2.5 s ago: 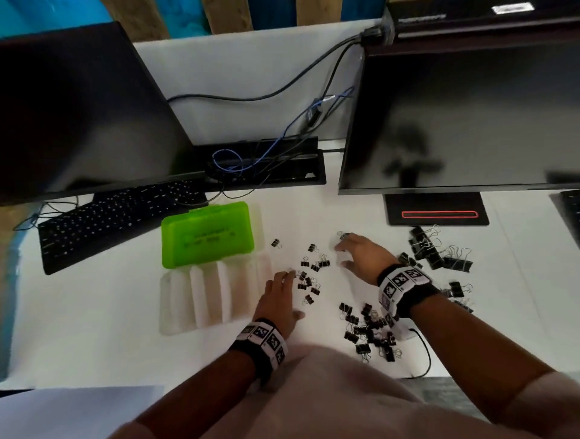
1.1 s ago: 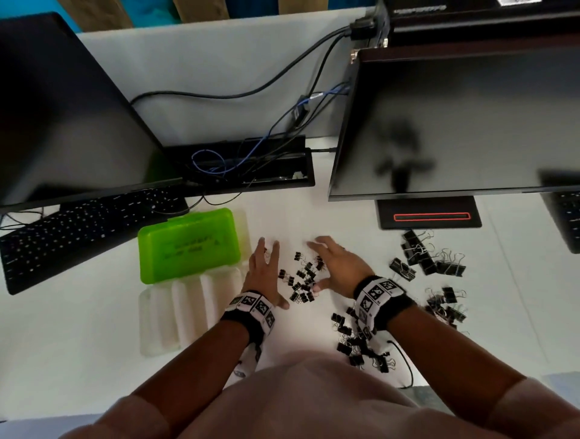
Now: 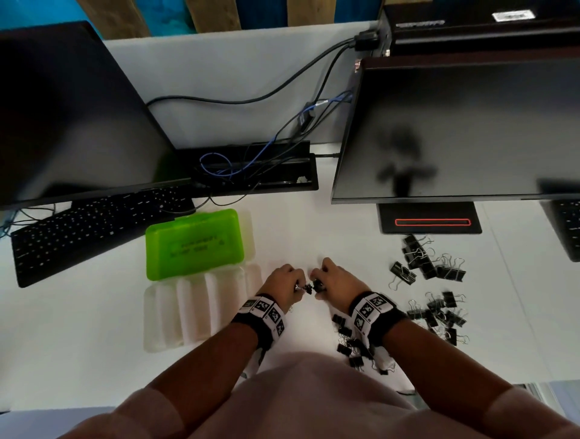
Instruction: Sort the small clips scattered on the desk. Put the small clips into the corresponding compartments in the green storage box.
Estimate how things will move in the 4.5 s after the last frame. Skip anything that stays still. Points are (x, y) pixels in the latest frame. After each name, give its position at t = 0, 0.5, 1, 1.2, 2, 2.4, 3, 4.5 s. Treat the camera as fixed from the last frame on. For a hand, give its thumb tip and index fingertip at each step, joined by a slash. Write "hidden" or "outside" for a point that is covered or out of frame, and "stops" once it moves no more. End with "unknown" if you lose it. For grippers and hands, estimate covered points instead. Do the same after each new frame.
bunch of tiny black binder clips: (308, 288) (305, 284) (235, 271) (168, 287) (148, 315) (148, 312) (153, 322) (153, 322)
left hand: (302, 291)/(302, 286) (301, 290)/(297, 284) (235, 289)/(230, 283) (166, 302)/(159, 298) (155, 329)/(149, 326) (152, 328)/(142, 315) (151, 331)/(129, 321) (144, 328)/(143, 313)
right hand: (319, 294)/(313, 277) (324, 292)/(312, 288) (245, 275)/(235, 268) (179, 292)/(170, 285) (143, 307)/(134, 317) (132, 307)/(123, 304) (154, 299)/(141, 301) (251, 263)/(245, 259)

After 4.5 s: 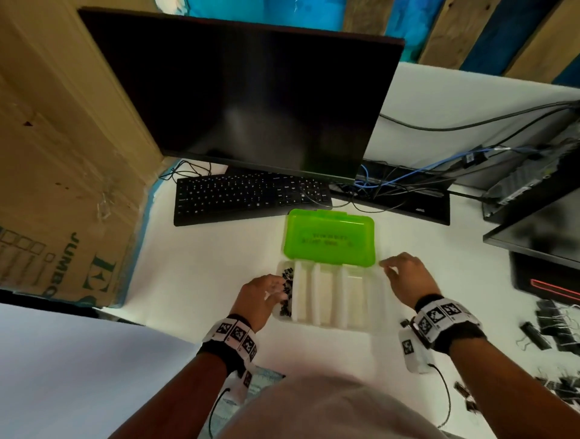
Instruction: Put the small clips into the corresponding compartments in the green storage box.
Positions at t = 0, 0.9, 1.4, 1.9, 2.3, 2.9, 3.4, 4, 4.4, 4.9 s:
bunch of small black binder clips: (466, 396) (466, 396) (466, 396) (466, 396) (466, 396) (466, 396) (466, 396) (461, 367) (426, 348) (426, 307)
left hand: (286, 295)/(287, 282) (405, 330)/(413, 316) (403, 318)/(409, 317) (293, 288)/(295, 288) (284, 307)/(285, 302) (305, 282)/(309, 280) (463, 379)/(474, 331) (457, 380)/(465, 353) (423, 346)/(422, 339) (421, 322)/(418, 308)
right hand: (389, 272)/(381, 266) (434, 322)/(431, 325) (430, 317)/(423, 309) (314, 276)/(308, 271) (287, 279)/(280, 277) (344, 277)/(325, 274) (547, 382)/(503, 344) (477, 381)/(474, 361) (444, 354)/(436, 350) (440, 304)/(438, 301)

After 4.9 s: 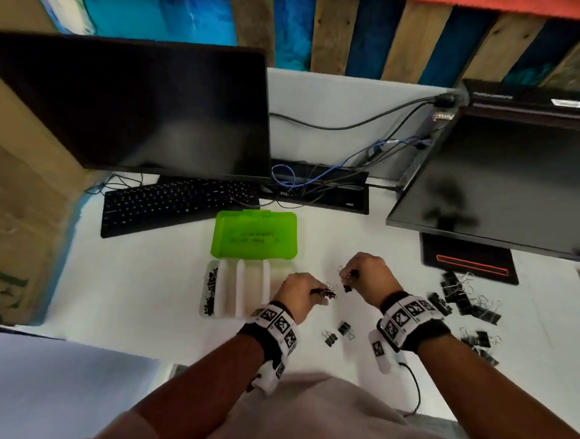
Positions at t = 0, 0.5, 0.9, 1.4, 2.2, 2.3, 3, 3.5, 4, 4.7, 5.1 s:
bunch of small black binder clips: (335, 287) (231, 279) (222, 284) (218, 287) (221, 286) stops
left hand: (327, 300)/(326, 288) (239, 290)/(235, 281) (236, 292)/(232, 286) (233, 298)/(228, 276) (224, 307)/(232, 299) (223, 307)/(231, 297) (224, 307)/(232, 295) (294, 310)/(304, 302) (322, 331)/(324, 327) (227, 296)/(230, 282) (221, 307)/(230, 304)
right hand: (345, 282)/(342, 280) (240, 271)/(239, 269) (231, 269)/(229, 270) (230, 267)/(226, 265) (232, 277)/(229, 273) (229, 282)/(227, 279) (295, 283)/(282, 283) (330, 342)/(325, 335) (354, 329)/(348, 324) (276, 272)/(271, 264) (226, 280)/(222, 277)

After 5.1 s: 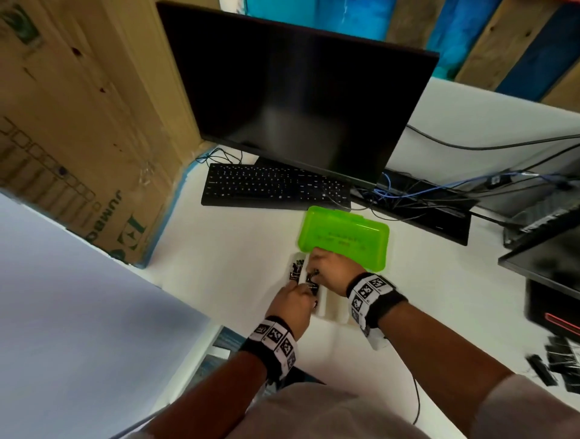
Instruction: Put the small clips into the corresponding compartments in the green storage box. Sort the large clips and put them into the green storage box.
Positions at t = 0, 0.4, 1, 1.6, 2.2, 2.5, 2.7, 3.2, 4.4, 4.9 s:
bunch of medium black binder clips: (577, 436) (577, 436) (577, 436) (577, 436) (577, 436) (577, 436) (577, 436) (577, 436) (510, 399) (432, 342)
left hand: (307, 301)/(313, 300) (306, 305)/(308, 308) (305, 291)/(309, 288) (299, 295)/(303, 288) (293, 297)/(299, 289) (289, 297)/(294, 289) (290, 296)/(292, 289) (343, 279)/(345, 280) (496, 413)/(508, 382) (416, 338)/(409, 331)
right hand: (315, 276)/(310, 272) (315, 290)/(313, 288) (325, 292)/(332, 276) (317, 298)/(330, 266) (314, 301)/(335, 271) (311, 298)/(333, 273) (313, 292)/(335, 271) (411, 298)/(399, 282) (498, 413)/(509, 387) (442, 353)/(433, 340)

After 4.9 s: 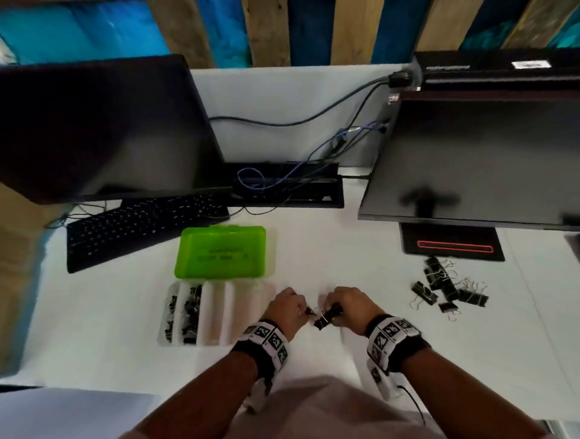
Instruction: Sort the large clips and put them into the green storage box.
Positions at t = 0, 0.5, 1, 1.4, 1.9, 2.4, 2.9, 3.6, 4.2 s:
bunch of medium black binder clips: (323, 315) (241, 290) (207, 315) (206, 301) (208, 309) (211, 308) stops
single medium black binder clip: hidden (294, 341) (294, 341) (294, 341) (294, 340) (294, 340) (240, 281) hidden hidden
left hand: (311, 316)/(305, 313) (236, 301)/(229, 305) (209, 323)/(206, 321) (209, 328)/(209, 303) (206, 326)/(203, 303) (218, 313)/(232, 293) (201, 324)/(215, 303) (214, 337)/(219, 330) (268, 292)/(285, 283)
right hand: (335, 320)/(327, 311) (260, 287)/(253, 281) (210, 297)/(208, 301) (208, 298)/(200, 293) (216, 291)/(207, 288) (297, 349)/(289, 329) (244, 277)/(239, 281) (221, 292)/(215, 296) (322, 283)/(305, 277)

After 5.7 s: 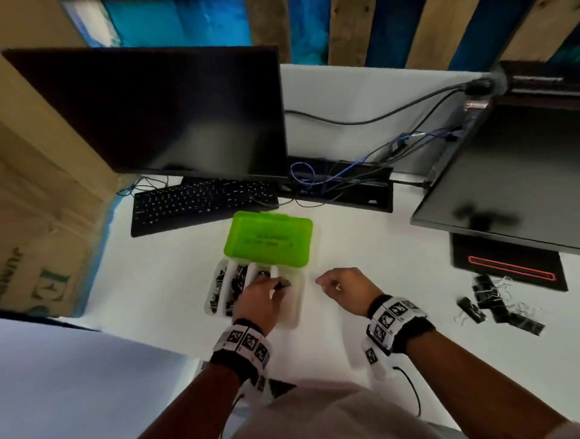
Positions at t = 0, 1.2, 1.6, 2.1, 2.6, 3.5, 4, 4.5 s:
bunch of large black binder clips: (491, 303) (461, 295) (403, 298) (405, 299) (408, 317) (384, 292) (300, 288) (284, 294)
single large black binder clip: (526, 323) (526, 323) (526, 323) (488, 326) (417, 315) hidden hidden hidden
left hand: (284, 286)/(286, 279) (295, 284)/(293, 271) (360, 324)/(369, 285) (378, 326)/(415, 286) (393, 308)/(394, 307) (365, 299)/(362, 298) (289, 298)/(286, 302) (286, 309)/(278, 294)
right hand: (328, 285)/(318, 283) (447, 310)/(463, 289) (417, 310)/(420, 287) (482, 331)/(488, 306) (429, 309)/(418, 304) (399, 275)/(393, 269) (314, 265)/(306, 264) (291, 283)/(286, 279)

